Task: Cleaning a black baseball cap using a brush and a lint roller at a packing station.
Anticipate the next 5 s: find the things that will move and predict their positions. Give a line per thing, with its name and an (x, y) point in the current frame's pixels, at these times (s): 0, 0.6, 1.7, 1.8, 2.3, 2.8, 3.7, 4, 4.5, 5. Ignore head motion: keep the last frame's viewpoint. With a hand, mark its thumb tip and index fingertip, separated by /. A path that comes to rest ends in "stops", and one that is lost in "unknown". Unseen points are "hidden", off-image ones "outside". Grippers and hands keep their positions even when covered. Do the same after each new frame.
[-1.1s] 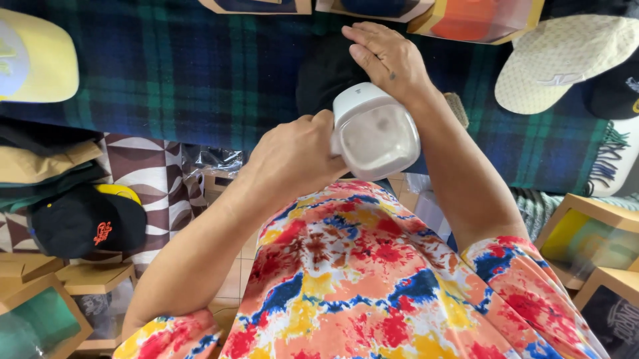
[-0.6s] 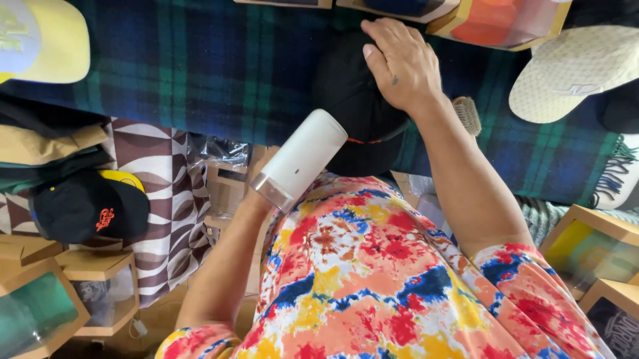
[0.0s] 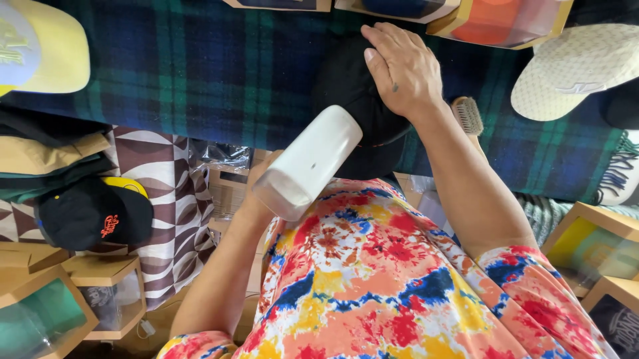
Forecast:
white handheld garment steamer: (309, 162) (296, 160) (406, 136) (427, 131) (300, 162) (350, 127) (274, 84) (273, 86) (390, 16) (282, 52)
left hand: (302, 185)/(290, 150) (284, 165)/(291, 161) (366, 140)/(355, 126) (379, 138)/(372, 123) (298, 190)/(287, 158) (329, 155)/(312, 133) (280, 116)/(277, 120) (278, 115)/(270, 117) (345, 47)/(334, 29) (281, 98)/(279, 90)
right hand: (371, 52)/(366, 27) (374, 50)/(367, 26) (392, 51)/(373, 26) (391, 51)/(372, 27) (388, 51)/(372, 30) (396, 56)/(386, 34) (347, 122)/(386, 49) (348, 125)/(390, 49) (355, 123)/(414, 49) (347, 132)/(414, 47)

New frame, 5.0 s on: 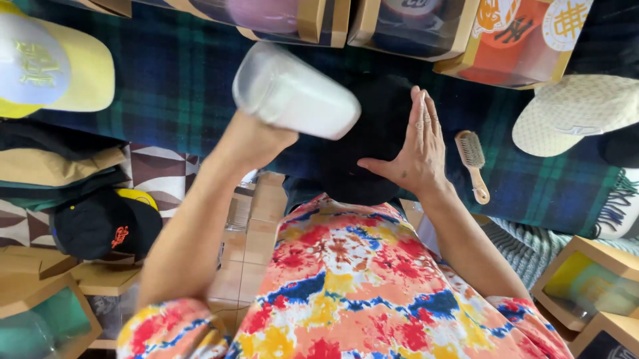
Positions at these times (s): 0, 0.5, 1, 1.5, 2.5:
white handheld garment steamer: (296, 94) (282, 113) (361, 88) (293, 85) (454, 125)
left hand: (293, 135)/(291, 126) (289, 141)/(283, 140) (341, 116)/(324, 103) (293, 129)/(274, 117) (395, 172)/(400, 159)
right hand: (353, 165)/(419, 96) (354, 164)/(420, 96) (354, 163)/(418, 99) (353, 163)/(422, 97) (460, 170)/(474, 157)

